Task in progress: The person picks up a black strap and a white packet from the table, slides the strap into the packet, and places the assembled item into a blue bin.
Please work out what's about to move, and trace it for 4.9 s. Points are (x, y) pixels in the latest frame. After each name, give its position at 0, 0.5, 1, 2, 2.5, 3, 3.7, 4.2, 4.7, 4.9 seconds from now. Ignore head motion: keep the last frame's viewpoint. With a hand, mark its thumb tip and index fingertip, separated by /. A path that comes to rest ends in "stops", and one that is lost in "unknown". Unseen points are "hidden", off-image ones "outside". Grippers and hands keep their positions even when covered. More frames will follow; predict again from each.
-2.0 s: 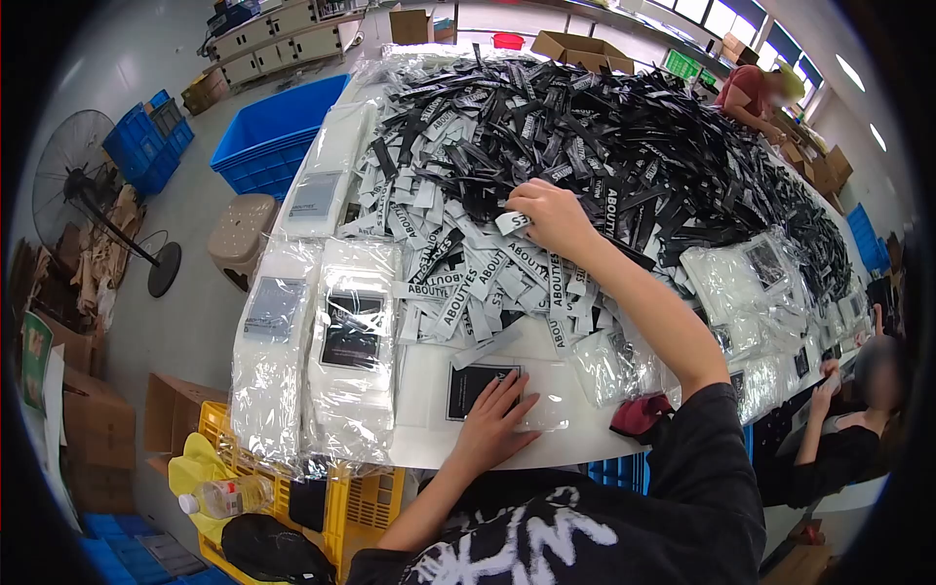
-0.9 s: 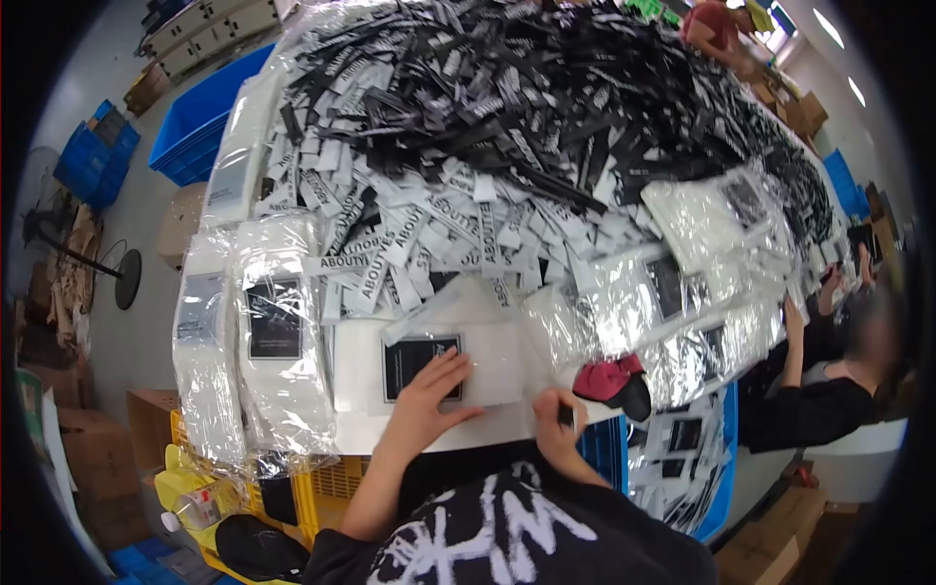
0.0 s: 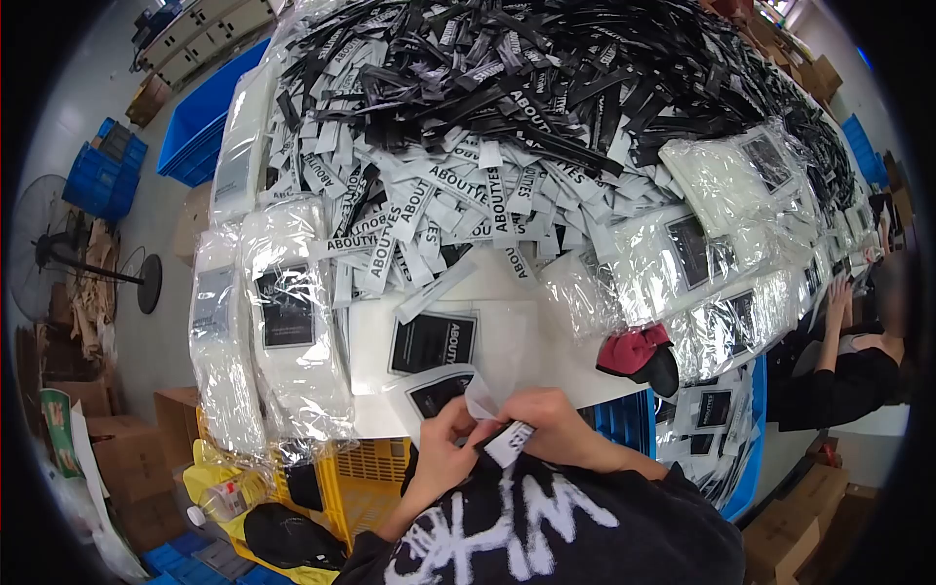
translucent white packet with black label: (458, 392) (439, 413) (454, 416) (487, 430) (491, 436) (520, 431) hidden hidden hidden hidden
black and white printed strap pair: (505, 442) (483, 434) (546, 406) (513, 401) (495, 439) (538, 439) hidden hidden hidden hidden
black and white printed strap pair: hidden hidden hidden hidden hidden hidden hidden (507, 207) (621, 338) (596, 362)
left hand: (491, 421)/(486, 400) (484, 428)/(476, 406) (514, 440)/(517, 409) (472, 401)/(474, 392) (492, 430)/(478, 421) (512, 411)/(516, 413) (502, 388)/(496, 347) unknown
right hand: (506, 435)/(499, 422) (496, 421)/(481, 382) (503, 430)/(518, 420) (537, 384)/(530, 360) (519, 421)/(509, 412) (552, 420)/(540, 402) (556, 156)/(555, 149) (541, 209)/(520, 188) (573, 333)/(571, 327) (569, 344)/(580, 337)

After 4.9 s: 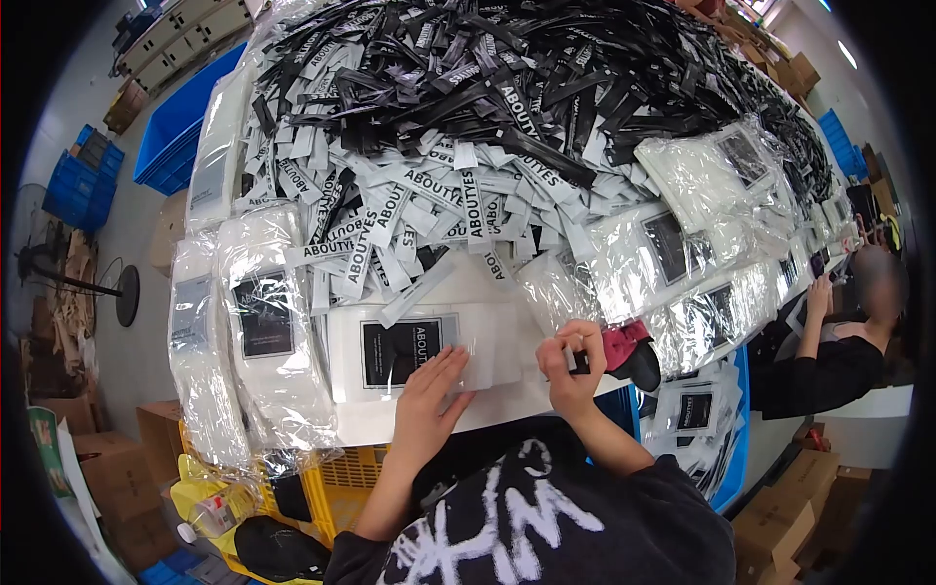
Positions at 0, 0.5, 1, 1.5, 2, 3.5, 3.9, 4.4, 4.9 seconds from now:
translucent white packet with black label: (434, 351) (424, 379) (428, 401) (407, 407) (430, 414) (490, 408) (496, 415) (498, 429) (499, 425)
black and white printed strap pair: (578, 360) (585, 410) (514, 427) (471, 427) (525, 393) (555, 365) (506, 415) (506, 431) (508, 429)
left hand: (468, 391)/(465, 356) (455, 421)/(460, 399) (479, 427)/(470, 401) (471, 412)/(462, 398) (496, 449)/(484, 421) (471, 393)/(469, 384) (480, 401)/(482, 390) (497, 400)/(493, 399) (500, 396)/(492, 400)
right hand: (550, 343)/(561, 336) (553, 378)/(544, 389) (490, 427)/(500, 424) (487, 421)/(456, 381) (487, 413)/(476, 394) (554, 361)/(552, 332) (534, 405)/(534, 410) (533, 414)/(533, 421) (532, 409)/(530, 419)

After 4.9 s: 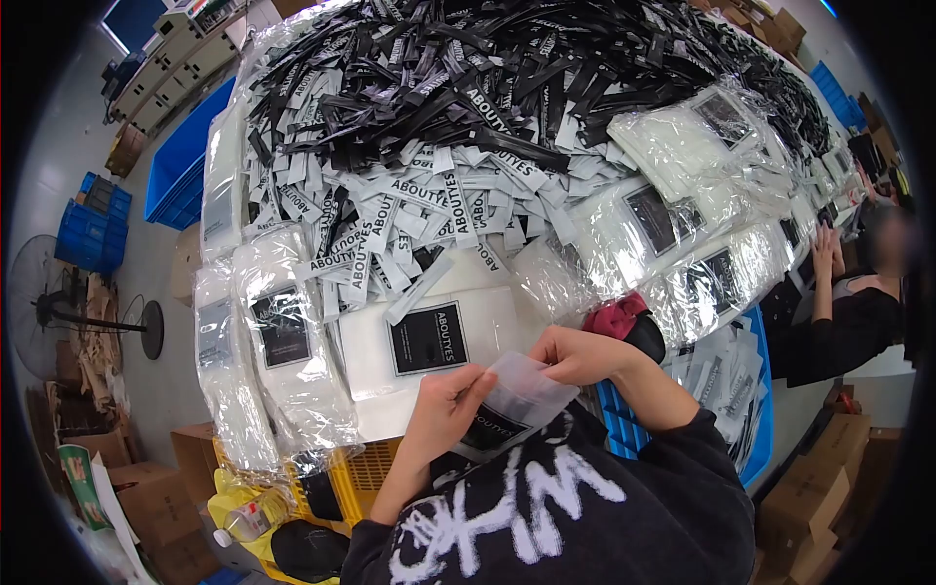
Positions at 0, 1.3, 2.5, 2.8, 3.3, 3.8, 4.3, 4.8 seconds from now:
translucent white packet with black label: (505, 408) (608, 405) (707, 390) hidden hidden hidden hidden hidden
translucent white packet with black label: (450, 335) (450, 335) (450, 335) (450, 335) (450, 335) (450, 335) (427, 341) (444, 356)
black and white printed strap pair: hidden hidden hidden hidden hidden (527, 173) (580, 341) (513, 362)
left hand: (495, 377)/(490, 382) (524, 401)/(530, 381) (483, 374)/(474, 337) (484, 374)/(473, 338) (479, 376)/(469, 337) (479, 374)/(467, 334) (442, 375)/(434, 346) (500, 410)/(491, 368)
right hand: (528, 388)/(529, 399) (630, 396)/(634, 386) (693, 438)/(694, 434) (680, 389)/(673, 375) (516, 168)/(506, 128) (545, 198)/(547, 177) (552, 324)/(554, 337) (501, 372)/(509, 372)

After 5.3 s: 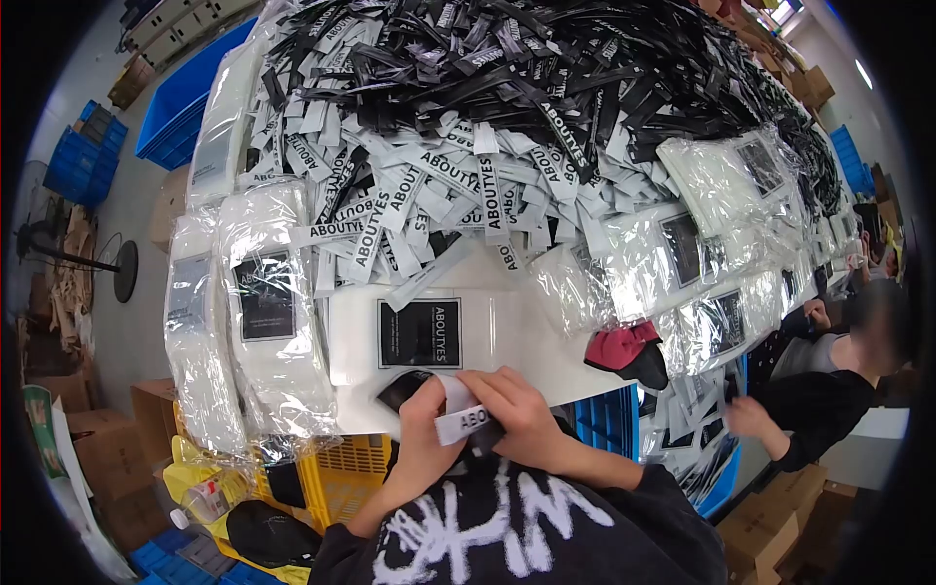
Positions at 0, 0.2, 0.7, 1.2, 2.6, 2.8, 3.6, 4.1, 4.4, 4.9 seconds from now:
translucent white packet with black label: (427, 398) (436, 373) (467, 407) (483, 427) (485, 420) (490, 433) (695, 413) hidden hidden hidden
black and white printed strap pair: (468, 424) (497, 412) (624, 368) (557, 384) (512, 428) (524, 444) hidden hidden hidden hidden
black and white printed strap pair: hidden hidden hidden hidden hidden hidden hidden hidden (572, 129) (669, 211)
left hand: (475, 411)/(467, 390) (467, 406)/(459, 384) (515, 424)/(501, 352) (480, 409)/(478, 375) (458, 400)/(451, 403) (518, 427)/(499, 425) (455, 373)/(456, 367) (484, 381)/(477, 340) (477, 376)/(474, 343) (434, 364)/(436, 343)
right hand: (486, 417)/(464, 368) (502, 403)/(486, 354) (602, 379)/(579, 376) (518, 400)/(509, 362) (533, 445)/(523, 419) (551, 444)/(546, 428) (671, 401)/(701, 401) (610, 181)/(615, 150) (572, 145)/(567, 121) (638, 186)/(651, 191)

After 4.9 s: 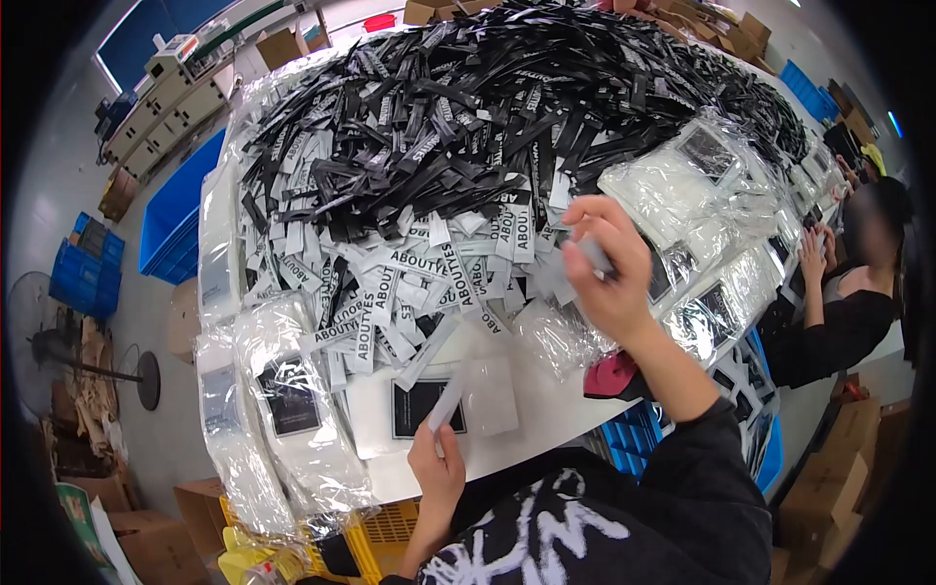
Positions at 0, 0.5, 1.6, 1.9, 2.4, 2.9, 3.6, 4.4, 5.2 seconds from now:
translucent white packet with black label: (442, 402) (475, 430) (483, 468) (496, 463) (487, 469) (497, 469) hidden hidden hidden
black and white printed strap pair: (594, 254) (562, 424) (543, 439) (583, 413) (502, 452) (500, 471) hidden hidden hidden
translucent white packet with black label: hidden (447, 399) (447, 399) (447, 399) (447, 399) (447, 399) (447, 399) (447, 399) (456, 447)
black and white printed strap pair: hidden hidden hidden hidden hidden hidden hidden (458, 206) (534, 429)
left hand: (442, 429)/(440, 411) (496, 473)/(501, 442) (514, 479)/(473, 447) (526, 478)/(476, 421) (469, 456)/(472, 444) (488, 467)/(480, 460) (494, 428)/(489, 404) (488, 439)/(477, 407) (504, 476)/(504, 450)
right hand: (561, 242)/(572, 243) (529, 427)/(539, 436) (504, 460)/(497, 441) (558, 425)/(539, 427) (525, 434)/(518, 413) (524, 464)/(507, 446) (662, 391)/(656, 366) (464, 208)/(460, 197) (513, 432)/(521, 436)

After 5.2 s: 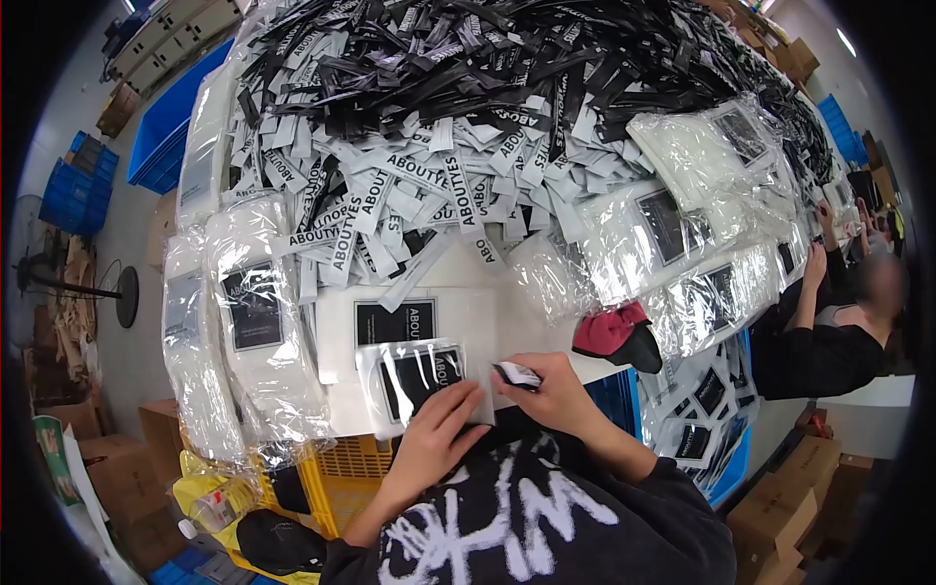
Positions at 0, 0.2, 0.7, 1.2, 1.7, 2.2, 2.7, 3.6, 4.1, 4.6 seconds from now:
translucent white packet with black label: (427, 383) (433, 387) (415, 377) (413, 398) (449, 408) (469, 405) (482, 427) (584, 412) hidden hidden
black and white printed strap pair: (518, 376) (507, 390) (454, 420) (486, 418) (562, 337) (543, 364) (489, 424) (594, 413) hidden hidden
translucent white packet with black label: (420, 320) (420, 320) (420, 320) (420, 320) (420, 320) (420, 320) (420, 320) (420, 320) (412, 365) (403, 357)
left hand: (476, 424)/(480, 395) (470, 416)/(462, 384) (459, 402)/(450, 375) (460, 438)/(427, 421) (493, 413)/(480, 357) (499, 413)/(473, 351) (463, 413)/(468, 402) (559, 413)/(550, 407) (478, 417)/(471, 355) (449, 380)/(443, 360)
right hand: (494, 376)/(502, 381) (491, 397)/(492, 388) (475, 409)/(455, 363) (473, 425)/(474, 396) (549, 332)/(532, 325) (514, 373)/(500, 358) (493, 417)/(486, 415) (627, 409)/(617, 397) (573, 241)/(559, 218) (503, 105)/(509, 94)

